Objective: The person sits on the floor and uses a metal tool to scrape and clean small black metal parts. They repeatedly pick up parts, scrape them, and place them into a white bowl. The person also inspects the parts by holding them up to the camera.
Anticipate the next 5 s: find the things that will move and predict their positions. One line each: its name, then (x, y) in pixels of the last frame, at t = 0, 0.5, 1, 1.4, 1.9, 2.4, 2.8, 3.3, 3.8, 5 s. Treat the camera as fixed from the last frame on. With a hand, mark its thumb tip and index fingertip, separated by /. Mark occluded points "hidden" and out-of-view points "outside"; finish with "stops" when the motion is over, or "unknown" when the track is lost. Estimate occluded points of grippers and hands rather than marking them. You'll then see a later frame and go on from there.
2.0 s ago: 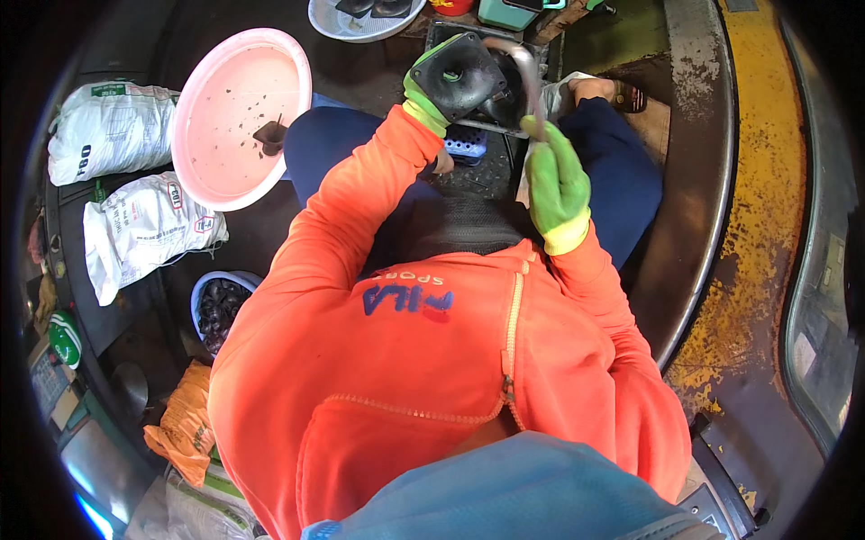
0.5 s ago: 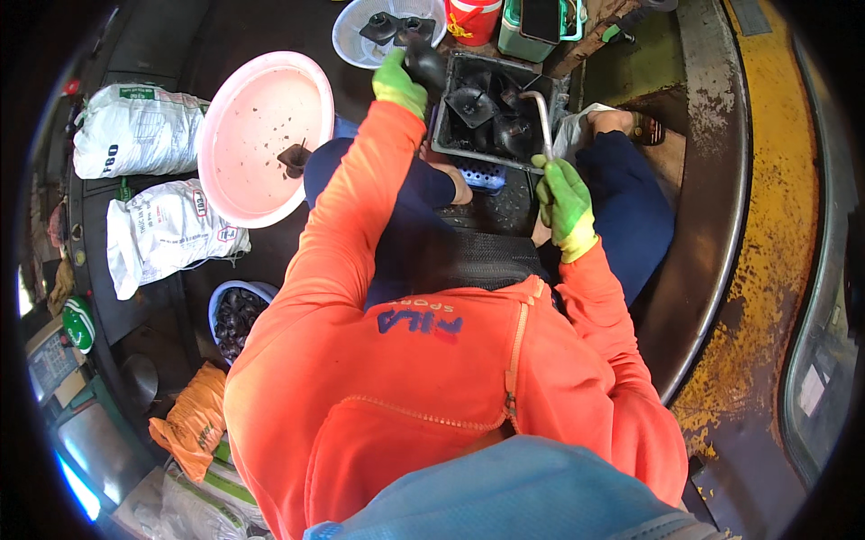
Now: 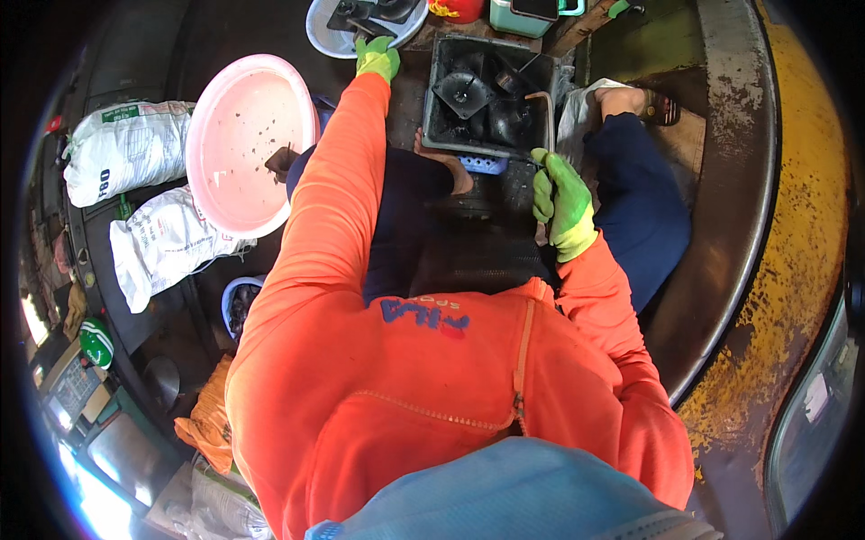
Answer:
bent metal scraping tool: (550, 135) (528, 128) (472, 138) (468, 141) (555, 89) (553, 92) (470, 128) (462, 128) (452, 135) (457, 141)
black square horn-shaped part: (462, 93) (461, 96) (438, 125) (435, 126) (432, 127) (421, 132) (422, 131) (424, 128) (423, 126) (432, 126)
left hand: (398, 51)/(393, 35) (458, 97)/(463, 86) (426, 119)/(427, 127) (456, 136)/(442, 99) (458, 131)/(446, 105) (445, 135)/(434, 113) (449, 134)/(430, 105) (452, 132)/(432, 101) (446, 120)/(427, 94) (453, 131)/(432, 99)
right hand: (554, 158)/(535, 156) (533, 157)/(521, 154) (486, 162)/(487, 157) (482, 164)/(486, 163) (551, 121)/(553, 125) (544, 114)/(536, 122) (482, 158)/(484, 155) (465, 165)/(466, 156) (470, 159)/(475, 157) (473, 164)/(476, 167)

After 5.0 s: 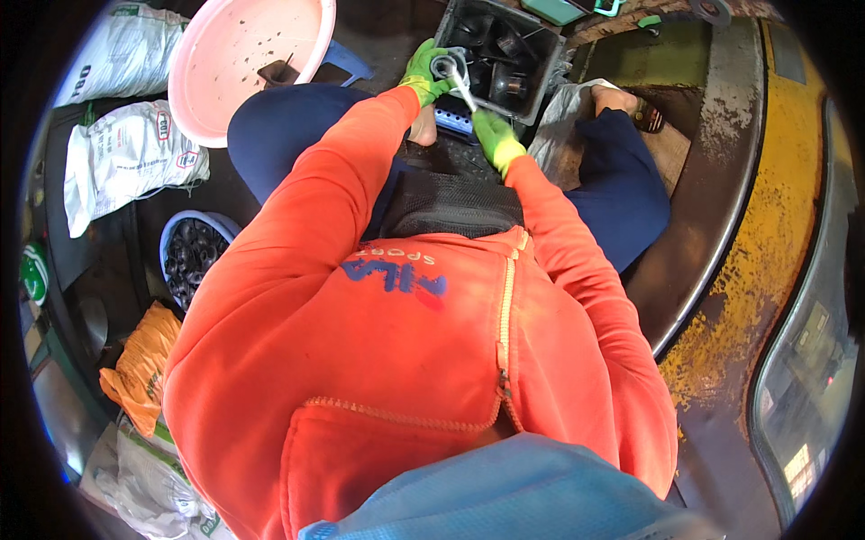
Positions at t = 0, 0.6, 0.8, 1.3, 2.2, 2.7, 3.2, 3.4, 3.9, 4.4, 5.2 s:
bent metal scraping tool: (464, 90) (471, 83) (470, 82) (460, 90) (565, 88) (475, 76) (462, 86) (493, 56) (463, 84) (474, 67) (472, 89)
black square horn-shaped part: (508, 85) (508, 85) (508, 85) (508, 85) (515, 84) (449, 66) stops
left hand: (455, 84)/(444, 50) (455, 89)/(442, 46) (453, 84)/(435, 41) (450, 85)/(436, 46) (511, 102)/(522, 83) (454, 81)/(448, 56) stops
right hand: (476, 113)/(473, 120) (477, 110)/(472, 112) (480, 109)/(474, 112) (472, 109)/(472, 121) (557, 112)/(541, 118) (486, 109)/(482, 114) (476, 109)/(481, 108) (492, 104)/(485, 110) (481, 109)/(483, 117) (484, 106)/(486, 111) (488, 106)/(495, 116)

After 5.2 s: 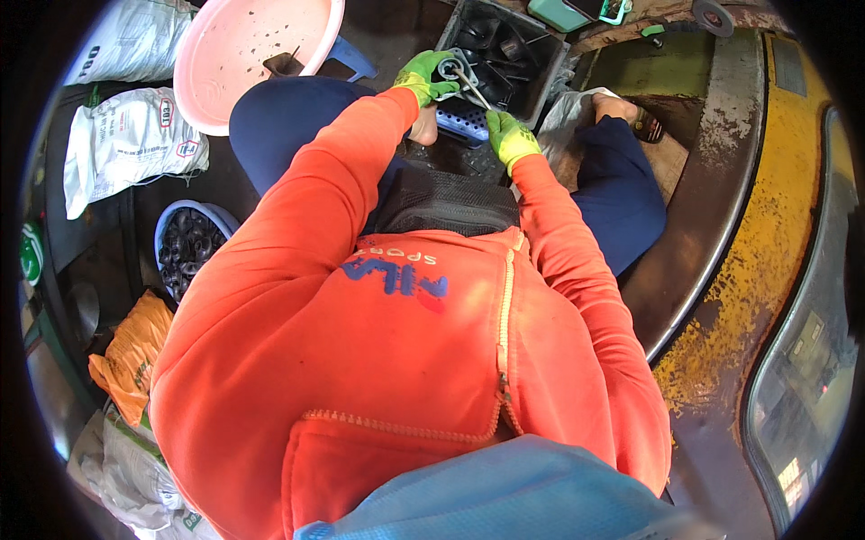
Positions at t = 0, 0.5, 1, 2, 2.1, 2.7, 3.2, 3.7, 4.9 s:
bent metal scraping tool: (474, 90) (496, 67) (467, 93) (519, 58) (573, 69) (572, 84) (473, 74) (466, 90) (467, 99)
black square horn-shaped part: (451, 69) (453, 70) (452, 70) (452, 48) (450, 1) hidden hidden hidden hidden
black square horn-shaped part: hidden hidden hidden hidden (494, 80) (498, 77) (449, 64) (447, 64) (451, 73)
left hand: (453, 84)/(454, 61) (455, 87)/(451, 56) (453, 88)/(452, 57) (460, 58)/(447, 35) (458, 0)/outside (485, 75)/(490, 68) (429, 95)/(438, 91) (450, 78)/(437, 47) (449, 91)/(449, 56)
right hand: (490, 108)/(495, 118) (498, 104)/(497, 112) (480, 118)/(485, 125) (525, 101)/(520, 108) (567, 119)/(555, 125) (567, 119)/(549, 130) (478, 103)/(476, 110) (477, 113)/(482, 123) (481, 123)/(488, 126)

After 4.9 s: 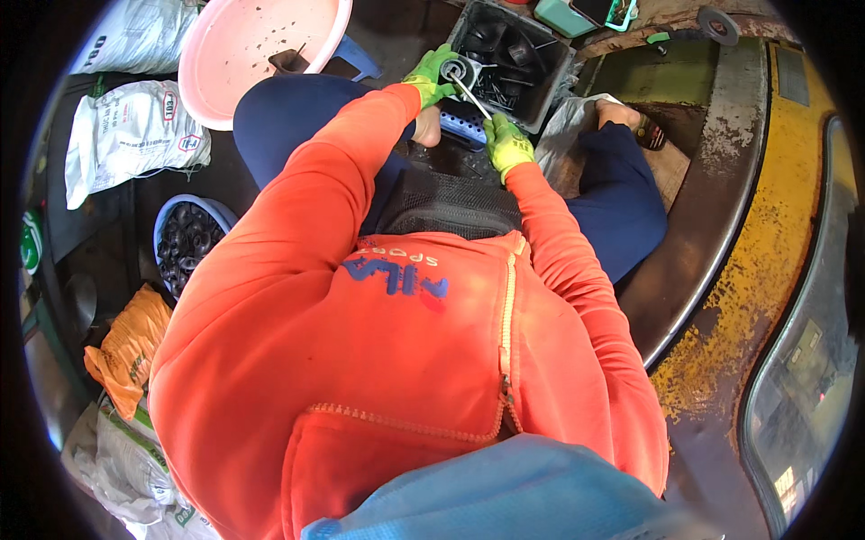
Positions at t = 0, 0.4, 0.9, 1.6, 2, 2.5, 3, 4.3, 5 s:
bent metal scraping tool: (472, 97) (474, 87) (487, 68) (497, 77) (471, 93) (484, 74) (473, 91) (468, 87) (470, 81)
right hand: (485, 121)/(491, 125) (487, 109)/(490, 114) (489, 106)/(487, 108) (489, 106)/(488, 111) (490, 110)/(491, 119) (486, 108)/(484, 113) (487, 111)/(490, 120) (479, 111)/(474, 122) (478, 115)/(478, 126)

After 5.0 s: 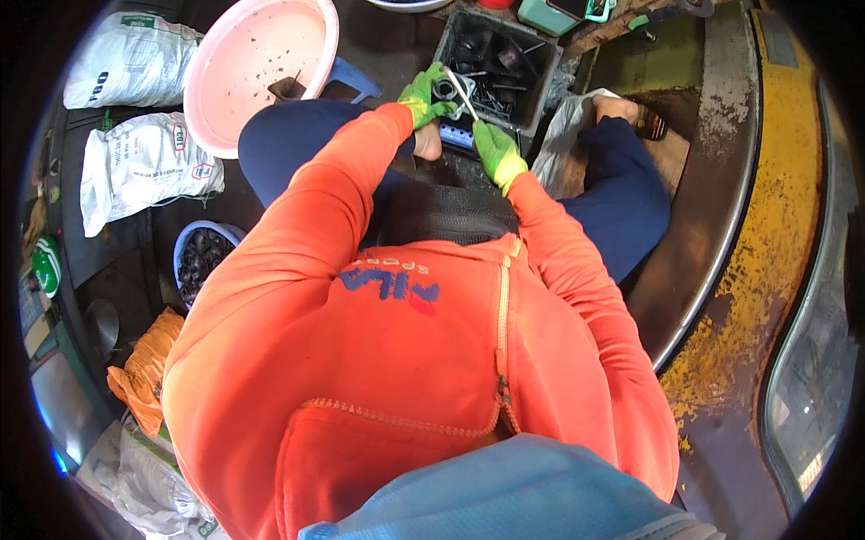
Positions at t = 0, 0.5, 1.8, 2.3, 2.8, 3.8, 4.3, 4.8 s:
bent metal scraping tool: (462, 96) (516, 91) (475, 115) (467, 89) (425, 101) (453, 91) (436, 93) (711, 90)
black square horn-shaped part: (447, 92) outside outside stops
left hand: (444, 109)/(446, 72) outside (491, 54)/(494, 66) (469, 44)/(476, 50) (417, 42)/(424, 58) (467, 29)/(465, 48) (444, 30)/(447, 49) (728, 100)/(725, 120)
right hand: (473, 128)/(476, 139) (521, 124)/(510, 143) outside unknown

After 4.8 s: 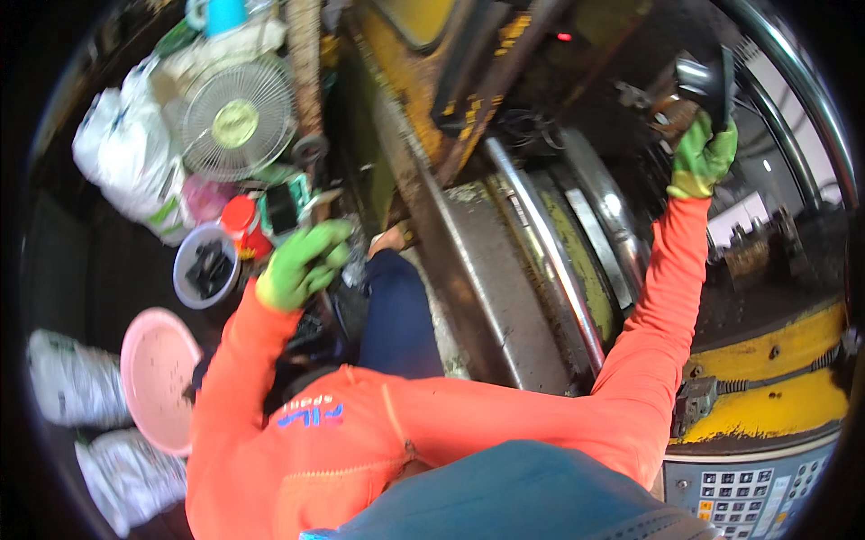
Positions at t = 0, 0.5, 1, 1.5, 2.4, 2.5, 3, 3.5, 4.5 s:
bent metal scraping tool: (314, 236) (248, 295) (187, 396) (198, 344) (287, 356) (285, 359) (281, 366) stops
black square horn-shaped part with sprue: (708, 85) (256, 220) (185, 372) (184, 367) (183, 355) stops
yellow sliding machine door with window: (426, 47) outside outside (486, 9) (601, 97) (620, 80) stops
left hand: (321, 229)/(347, 229) (251, 281)/(245, 250) (183, 382)/(184, 385) (163, 318)/(164, 309) (280, 330)/(280, 340) (280, 332)/(278, 342) (271, 340)/(273, 348) stops
right hand: (700, 113)/(706, 106) (344, 140)/(319, 122) (469, 50)/(463, 50) (519, 118)/(528, 117) (636, 276)/(677, 277) (635, 281)/(678, 284) (641, 285)/(671, 287) (640, 291)/(671, 292) (637, 288)/(657, 280)

